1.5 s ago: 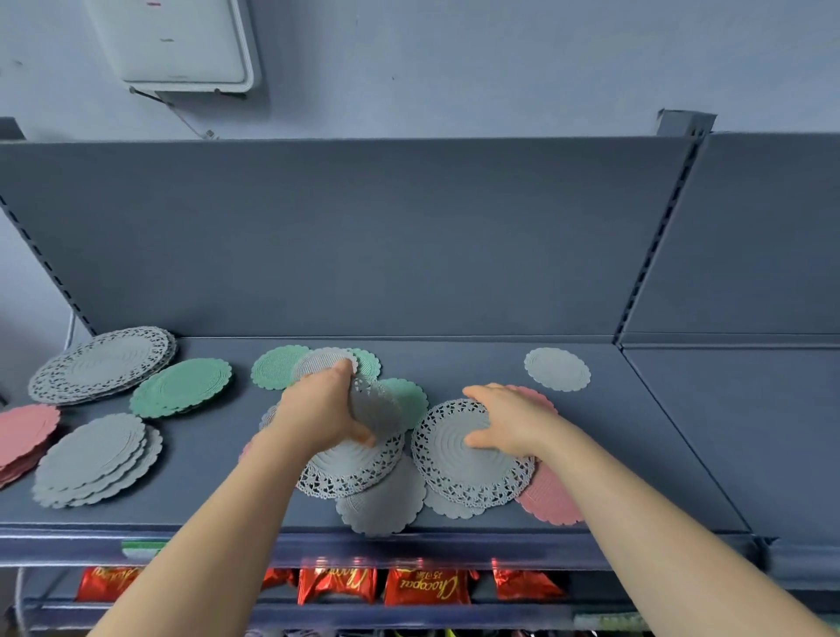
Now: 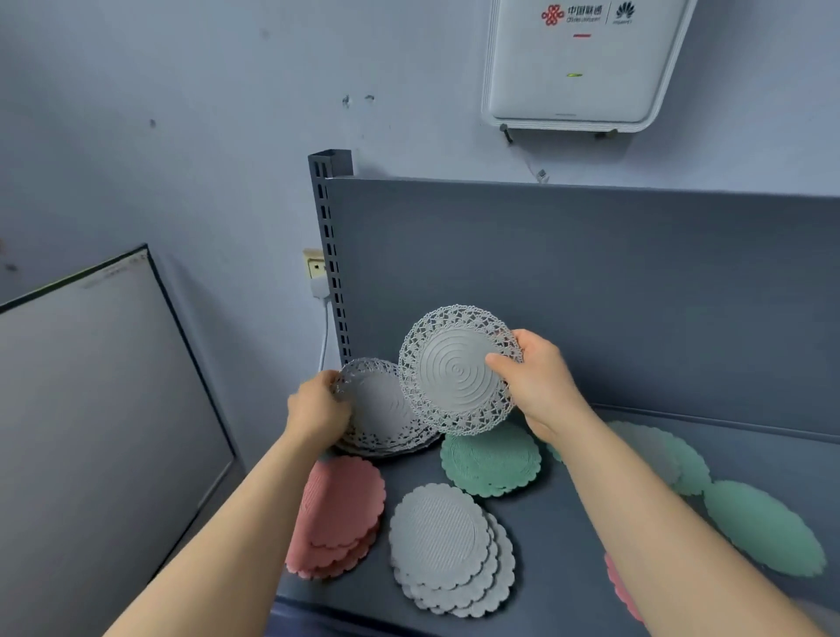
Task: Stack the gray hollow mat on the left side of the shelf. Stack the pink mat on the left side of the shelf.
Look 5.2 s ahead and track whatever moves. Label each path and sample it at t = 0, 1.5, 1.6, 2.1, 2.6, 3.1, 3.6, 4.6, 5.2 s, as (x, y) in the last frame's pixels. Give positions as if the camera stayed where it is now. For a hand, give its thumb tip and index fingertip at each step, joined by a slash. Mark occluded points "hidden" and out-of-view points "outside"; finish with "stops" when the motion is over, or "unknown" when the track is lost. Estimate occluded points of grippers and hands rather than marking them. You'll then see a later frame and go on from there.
gray hollow lace mat: (459, 369) (387, 398) stops
pink scalloped mat: outside outside outside outside outside (743, 501) (370, 517) hidden hidden
pink scalloped mat: hidden hidden hidden outside outside (839, 508) (502, 499) (331, 497) (327, 496)
left hand: (344, 406)/(344, 381) (790, 529)/(761, 499) outside/(833, 515) outside outside (723, 515)/(721, 508) (353, 521)/(327, 477) (284, 519)/(282, 536) (609, 587)/(592, 561)
right hand: (489, 357)/(482, 339) outside/(830, 485) outside outside outside outside (529, 488)/(513, 471) (343, 483)/(345, 447) (671, 564)/(652, 509)

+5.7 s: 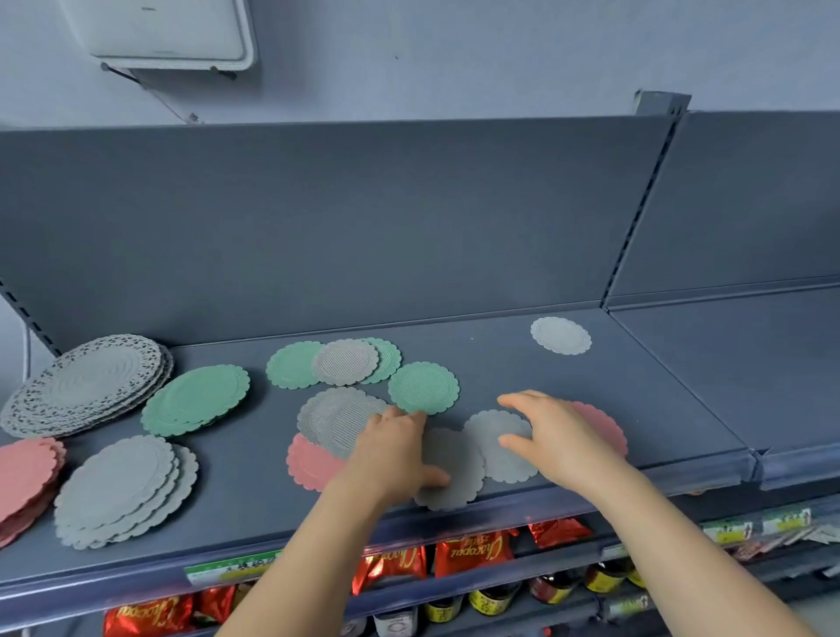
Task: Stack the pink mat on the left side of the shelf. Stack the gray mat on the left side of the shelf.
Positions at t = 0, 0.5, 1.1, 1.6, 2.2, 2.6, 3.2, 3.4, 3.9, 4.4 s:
gray scalloped mat: (449, 469) (436, 453) (171, 463) (107, 483) hidden hidden hidden hidden hidden hidden
gray scalloped mat: (499, 444) (501, 443) (324, 403) (177, 425) (152, 475) (128, 491) stops
small gray scalloped mat: (345, 361) (345, 361) (345, 361) (345, 361) (345, 361) (345, 361) (348, 361) (342, 355) (308, 347) (127, 412)
green scalloped mat: (385, 359) (385, 359) (385, 359) (385, 359) (385, 359) (385, 359) (385, 359) (385, 359) (369, 343) (251, 357)
left hand: (446, 474)/(425, 426) (443, 455)/(416, 434) (168, 456)/(125, 440) (102, 472)/(65, 453) (70, 471)/(75, 458) (213, 406)/(217, 399) (355, 368)/(326, 340) (348, 363)/(319, 347) (296, 348)/(284, 347) (115, 406)/(84, 387)
right hand: (500, 429)/(494, 388) (492, 450)/(491, 400) (331, 386)/(319, 375) (176, 406)/(164, 394) (142, 453)/(151, 405) (308, 392)/(309, 370) (400, 347)/(401, 328) (389, 352)/(391, 328) (378, 341)/(379, 325) (268, 348)/(259, 335)

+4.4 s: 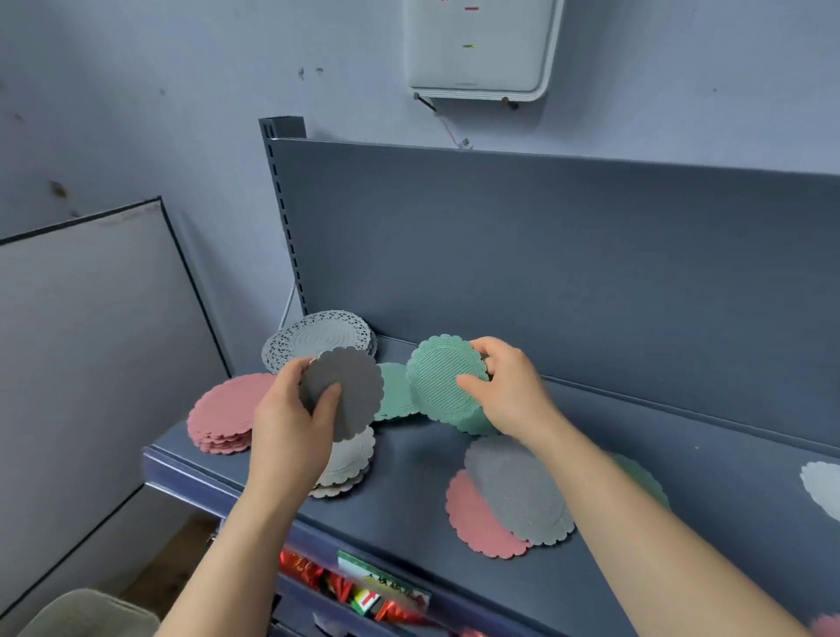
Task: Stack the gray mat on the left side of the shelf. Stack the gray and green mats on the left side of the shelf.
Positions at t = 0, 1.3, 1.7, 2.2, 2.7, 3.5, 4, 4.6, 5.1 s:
small gray scalloped mat: (341, 391) (310, 441) (310, 441) (310, 441) (310, 441) hidden hidden hidden hidden
green scalloped mat: (445, 377) (383, 383) (383, 383) (383, 383) (383, 383) hidden hidden hidden hidden
gray scalloped mat: (525, 496) (525, 496) (524, 495) (541, 503) (398, 439) (304, 438) (315, 439) stops
green scalloped mat: (640, 478) (640, 478) (640, 478) (614, 494) (533, 433) (376, 383) stops
gray scalloped mat: (483, 456) (483, 456) (483, 456) (483, 456) (483, 456) (483, 456) (483, 456) (507, 474) (418, 406)
green scalloped mat: (475, 423) (475, 423) (475, 423) (475, 423) (475, 423) (475, 423) (475, 423) (475, 423) (474, 404)
left hand: (335, 382)/(321, 357) (414, 434)/(419, 416) (515, 482)/(502, 445) (523, 502)/(512, 469) (388, 439)/(376, 417) (306, 429)/(302, 393) (333, 403)/(339, 385) (500, 473)/(479, 442) (415, 408)/(397, 406)
right hand: (462, 374)/(457, 358) (515, 445)/(520, 413) (552, 504)/(574, 455) (600, 510)/(621, 447) (538, 423)/(533, 389) (391, 375)/(395, 351) (449, 380)/(458, 356) (535, 423)/(536, 398) (469, 416)/(487, 372)

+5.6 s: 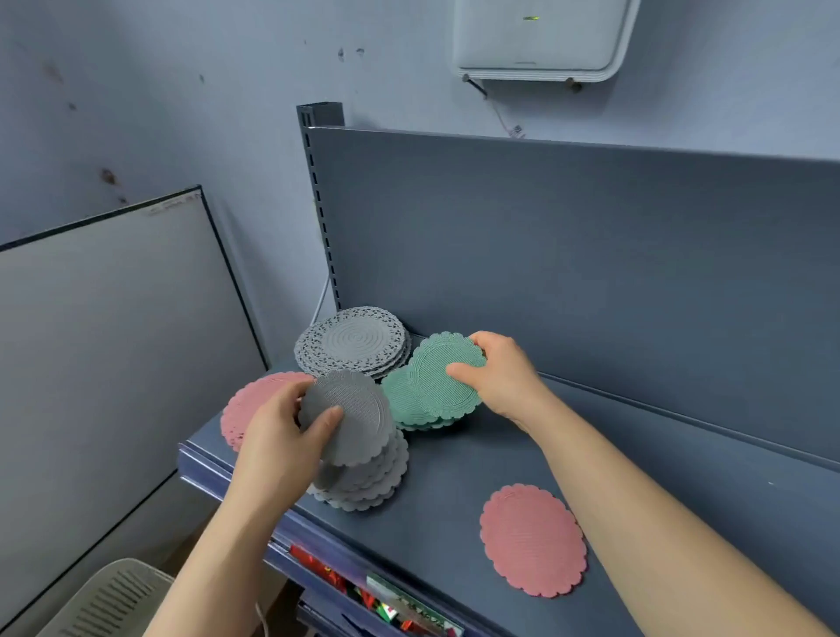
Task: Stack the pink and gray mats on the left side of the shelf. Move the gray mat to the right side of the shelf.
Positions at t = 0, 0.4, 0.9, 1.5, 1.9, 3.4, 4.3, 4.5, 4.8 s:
gray scalloped mat: (345, 418) (351, 447) stops
green scalloped mat: (445, 374) (419, 390) stops
pink scalloped mat: (532, 539) (532, 539) (532, 539) (549, 558) (743, 617) (615, 510) (235, 392) (225, 391) (222, 391)
pink scalloped mat: outside outside outside outside outside (731, 487) (306, 384) (288, 394) (259, 379)
light gray scalloped mat: outside outside outside outside outside (781, 443) (472, 391) (417, 382) (342, 369)
left hand: (339, 404)/(327, 383) (338, 432)/(322, 391) (450, 448)/(452, 416) (572, 580)/(567, 533) outside/(755, 571) (628, 490)/(627, 508) (246, 389)/(232, 381) (246, 403)/(230, 386) (225, 380)/(216, 372)
right hand: (449, 366)/(456, 361) (431, 381)/(450, 350) (519, 432)/(530, 408) outside/(787, 611) outside (765, 493)/(760, 470) (308, 359)/(297, 357) (299, 375)/(295, 370) (334, 359)/(310, 355)

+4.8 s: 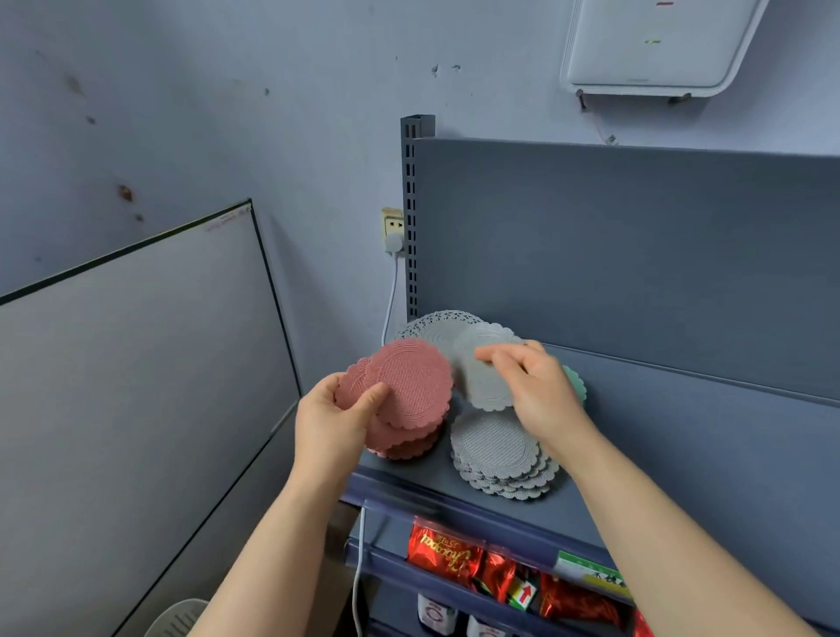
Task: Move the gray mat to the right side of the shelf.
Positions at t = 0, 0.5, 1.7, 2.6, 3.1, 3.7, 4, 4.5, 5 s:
pink scalloped mat: (409, 382) (408, 408) (401, 408) (401, 408) hidden hidden hidden hidden hidden
light gray scalloped mat: (486, 366) (502, 436) hidden hidden hidden hidden hidden hidden hidden
stack of gray scalloped mats: (504, 456) (504, 456) (510, 461) (605, 448) outside hidden hidden hidden hidden
left hand: (385, 384)/(374, 377) (379, 393)/(371, 371) (495, 450)/(463, 455) (589, 434)/(546, 384) outside unknown
right hand: (493, 355)/(473, 353) (512, 423)/(501, 388) (512, 468)/(525, 450) (617, 449)/(632, 418) outside unknown

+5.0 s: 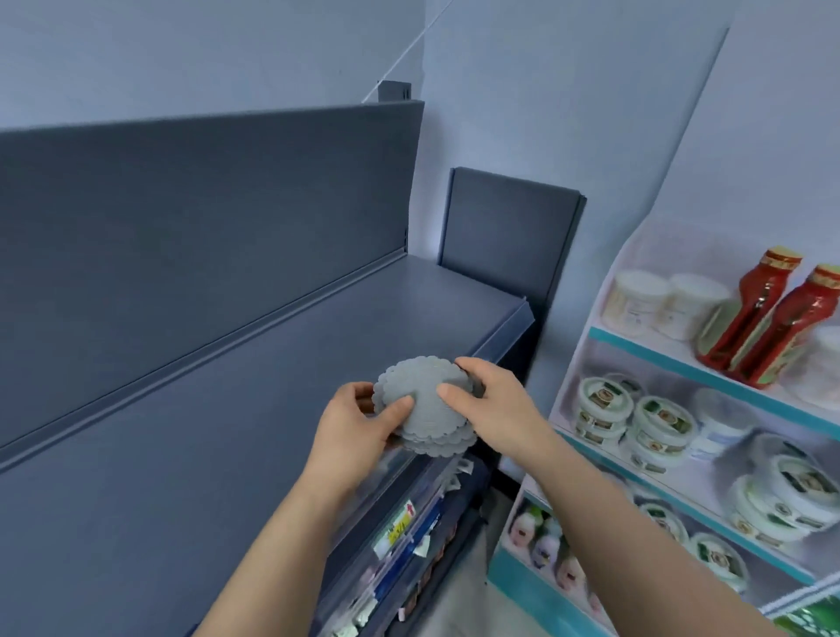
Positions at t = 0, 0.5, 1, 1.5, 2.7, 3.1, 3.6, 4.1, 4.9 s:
stack of gray scalloped mats: (427, 405) (374, 315) (371, 304) (376, 301) (368, 296) (363, 292) (365, 299) (354, 311) (355, 311)
left hand: (411, 396)/(385, 385) (367, 329)/(349, 310) (374, 328)/(344, 290) (370, 300)/(354, 285) (358, 315)/(341, 285) (358, 314)/(341, 285) (359, 320)/(336, 296) (341, 319)/(333, 320) (327, 319)/(319, 328)
right hand: (436, 385)/(445, 365) (385, 317)/(377, 290) (384, 322)/(365, 286) (386, 311)/(367, 284) (381, 305)/(367, 280) (377, 309)/(367, 269) (379, 300)/(366, 283) (361, 304)/(359, 305) (365, 290)/(357, 282)

